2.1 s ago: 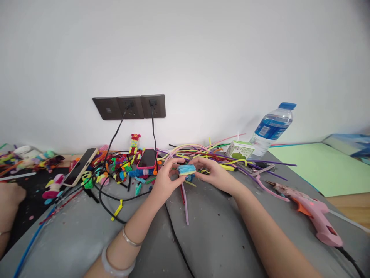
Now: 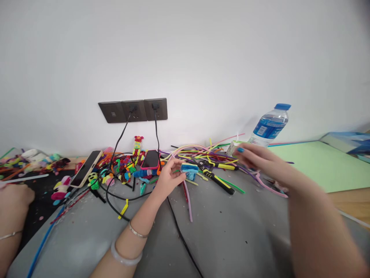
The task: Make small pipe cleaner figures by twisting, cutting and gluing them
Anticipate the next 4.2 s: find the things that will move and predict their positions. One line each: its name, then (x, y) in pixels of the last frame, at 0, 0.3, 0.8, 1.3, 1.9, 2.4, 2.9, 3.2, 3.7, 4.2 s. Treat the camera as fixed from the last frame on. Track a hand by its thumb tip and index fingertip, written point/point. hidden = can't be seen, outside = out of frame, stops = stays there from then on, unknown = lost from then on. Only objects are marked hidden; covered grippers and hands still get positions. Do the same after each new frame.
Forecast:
blue and yellow pipe cleaner piece: (190, 168) (189, 167) (187, 167) (188, 164) (185, 164) (185, 166) (185, 166) (184, 164) (184, 163) (183, 161)
pink hot glue gun: hidden hidden hidden (264, 130) (219, 157) (215, 161) (214, 161) (214, 160) (215, 159) (217, 158)
left hand: (188, 174)/(184, 165) (187, 173)/(185, 164) (186, 175)/(186, 165) (185, 170)/(183, 160) (183, 170)/(180, 159) (183, 173)/(182, 161) (184, 172)/(183, 161) (183, 171)/(182, 161) (182, 169)/(180, 160) (180, 168)/(178, 159)

